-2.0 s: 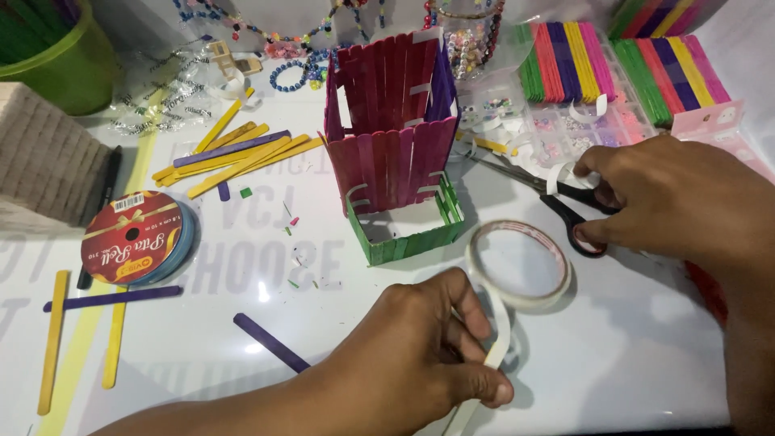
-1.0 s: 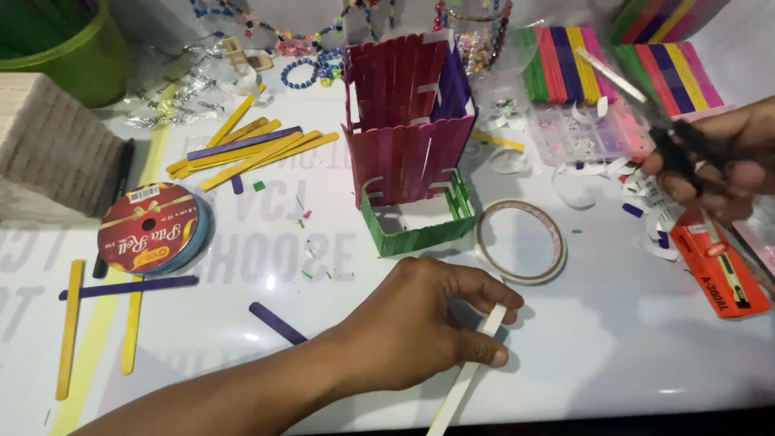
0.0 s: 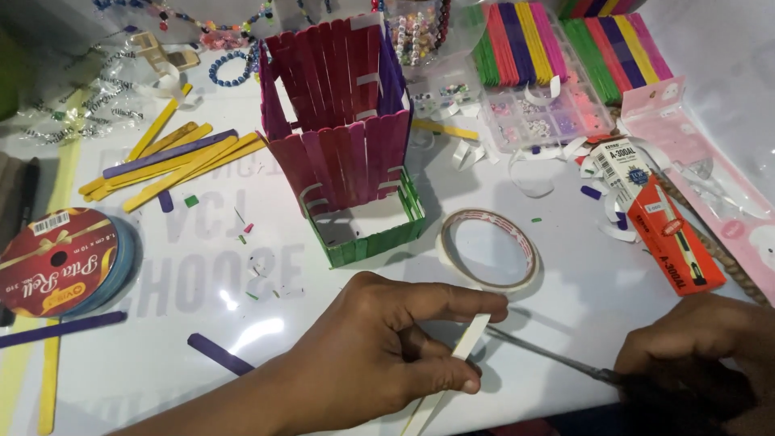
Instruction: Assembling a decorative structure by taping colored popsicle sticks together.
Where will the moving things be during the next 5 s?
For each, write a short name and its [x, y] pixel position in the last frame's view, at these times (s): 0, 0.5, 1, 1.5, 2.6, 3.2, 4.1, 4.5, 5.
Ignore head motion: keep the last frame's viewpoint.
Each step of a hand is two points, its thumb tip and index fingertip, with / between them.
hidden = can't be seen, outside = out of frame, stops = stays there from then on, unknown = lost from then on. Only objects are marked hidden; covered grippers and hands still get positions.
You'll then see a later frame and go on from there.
black-handled scissors: [599, 374] [564, 373] [542, 368] [533, 373] [585, 209] [549, 208] stops
roll of white double-sided tape: [488, 251] [488, 251] [488, 251] [488, 251] [488, 251] [468, 264] [522, 216] [514, 225] [514, 225]
yellow popsicle stick with white tape: [447, 375] [442, 388] [446, 387] [445, 391] [429, 383] [433, 392] [436, 386] [408, 387] [485, 248]
left hand: [481, 384]/[501, 316] [479, 394]/[492, 331] [478, 402]/[493, 333] [476, 406]/[494, 339] [466, 377]/[471, 318] [470, 391]/[479, 335] [473, 386]/[491, 275] [467, 374]/[463, 316] [447, 314]/[441, 308]
right hand: [654, 421]/[630, 403] [612, 425]/[595, 410] [595, 421]/[579, 401] [609, 427]/[587, 395] [615, 273]/[653, 209] [527, 308]/[509, 267] [561, 247]/[555, 244] [509, 318]/[472, 271] [502, 228]/[510, 229]

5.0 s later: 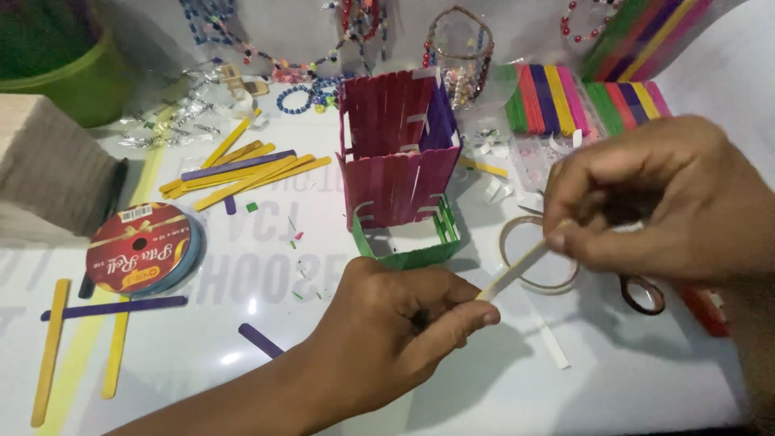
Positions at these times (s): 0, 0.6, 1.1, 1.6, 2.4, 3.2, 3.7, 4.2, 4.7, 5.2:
yellow popsicle stick with white tape: [523, 264] [537, 233] [544, 235] [557, 268] [546, 227] [425, 247] [429, 255] [462, 305] [450, 306] [435, 290]
left hand: [490, 315]/[482, 312] [489, 302]/[495, 316] [492, 305]/[501, 332] [501, 335]/[509, 356] [498, 373]/[490, 334] [422, 227]/[441, 227] [418, 221]/[437, 228] [448, 258]/[478, 247] [434, 256]/[466, 241] [413, 229]/[446, 255]
right hand: [537, 250]/[544, 251] [481, 283]/[489, 282] [509, 268]/[517, 253] outside/[758, 100] [583, 179]/[587, 177] [468, 289]/[481, 304] [505, 281]/[476, 271] [464, 307]/[488, 322] [449, 317]/[464, 336] [501, 284]/[502, 291]

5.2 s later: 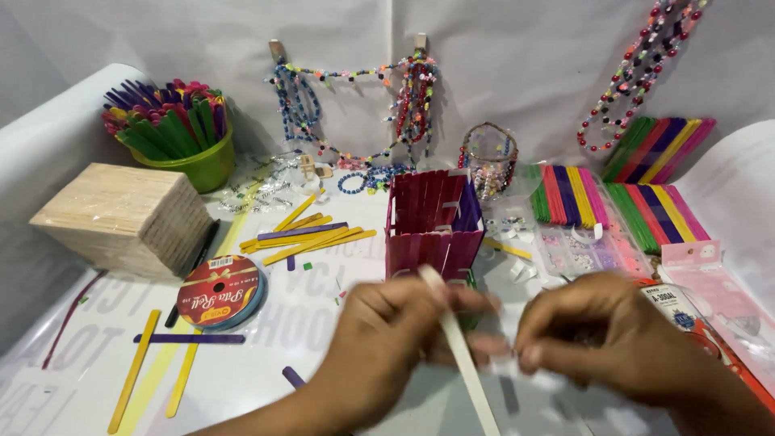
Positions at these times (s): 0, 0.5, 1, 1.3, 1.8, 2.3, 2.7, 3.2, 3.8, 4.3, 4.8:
yellow popsicle stick with white tape: [460, 350] [475, 399] [476, 404] [478, 393] [489, 400] [494, 358] [498, 368] [488, 383] [490, 393] [485, 395] [481, 385]
left hand: [444, 296]/[471, 322] [505, 373]/[508, 383] [507, 375]/[511, 390] [505, 367]/[512, 388] [511, 383]/[524, 387] [504, 370]/[502, 348] [508, 385]/[507, 358] [506, 380]/[509, 361] [509, 391]/[518, 375] [499, 377]/[514, 361] [496, 358]/[510, 368]
right hand: [521, 357]/[523, 364] [510, 340]/[498, 335] [494, 352]/[502, 356] [507, 347]/[499, 344] [508, 359]/[507, 353] [511, 353]/[501, 335] [511, 361]/[505, 347] [510, 353]/[508, 348] [501, 366]/[519, 364] [506, 340]/[515, 342] [514, 326]/[494, 312]

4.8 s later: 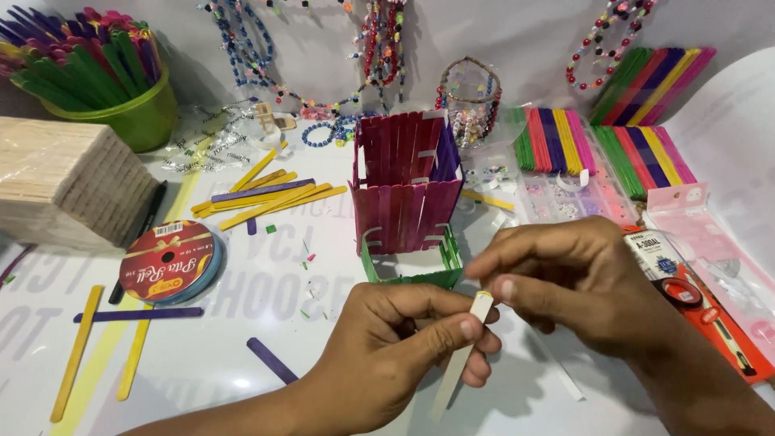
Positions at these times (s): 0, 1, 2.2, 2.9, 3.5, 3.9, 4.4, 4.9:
yellow popsicle stick with white tape: [460, 354] [479, 338] [458, 349] [453, 344] [462, 334] [457, 336] [455, 329] [463, 325]
left hand: [476, 325]/[492, 334] [484, 343]/[490, 341] [479, 330]/[485, 337] [474, 325]/[481, 326] [477, 332]/[484, 316] [474, 325]/[486, 314] [476, 326]/[476, 304] [477, 334]/[474, 310]
right hand: [496, 289]/[474, 274] [477, 335]/[485, 327] [493, 287]/[472, 292] [476, 310]/[474, 300] [479, 296]/[473, 298] [477, 317]/[465, 284] [483, 295]/[475, 282] [486, 308]/[483, 296]

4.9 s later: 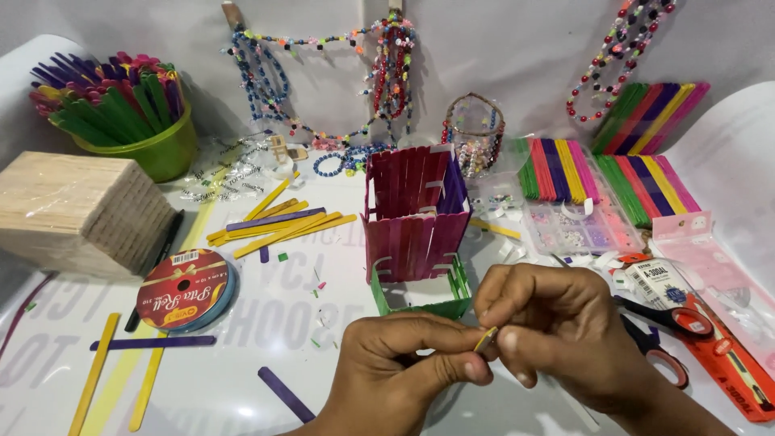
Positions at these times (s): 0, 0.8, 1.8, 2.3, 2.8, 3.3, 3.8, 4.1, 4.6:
yellow popsicle stick with white tape: [473, 357] [471, 369] [461, 378] [460, 388] [464, 361] [468, 356] [462, 372] [483, 354] [498, 391]
left hand: [487, 367]/[484, 342] [480, 362]/[488, 339] [490, 361]/[491, 344] [494, 365]/[495, 347] [480, 342]/[489, 333] [484, 348]/[490, 338] [482, 353]/[488, 337] [491, 361]/[498, 359] [500, 398]/[499, 405]
right hand: [496, 341]/[493, 329] [482, 346]/[497, 332] [486, 327]/[502, 323] [491, 346]/[509, 339] [494, 328]/[504, 331] [490, 321]/[497, 328] [489, 328]/[495, 328] [502, 344]/[518, 355] [510, 365]/[522, 382]

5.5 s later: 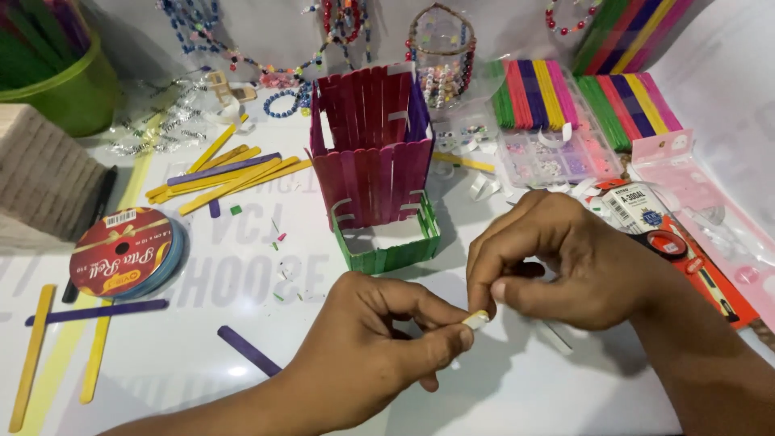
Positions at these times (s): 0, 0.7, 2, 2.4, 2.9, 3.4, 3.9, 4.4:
yellow popsicle stick with white tape: [469, 326] [449, 295] [430, 310] [442, 319] [470, 327] [466, 320] [437, 335] [435, 280]
left hand: [473, 336]/[475, 337] [457, 310]/[454, 284] [447, 298]/[454, 278] [464, 311]/[463, 311] [473, 332]/[475, 326] [470, 327]/[472, 322] [458, 319]/[471, 289] [442, 293]/[444, 260]
right hand: [483, 291]/[479, 312] [469, 288]/[461, 272] [458, 259]/[457, 257] [469, 290]/[493, 297] [495, 288]/[494, 314] [478, 292]/[489, 312] [480, 257]/[471, 264] [442, 271]/[457, 269]

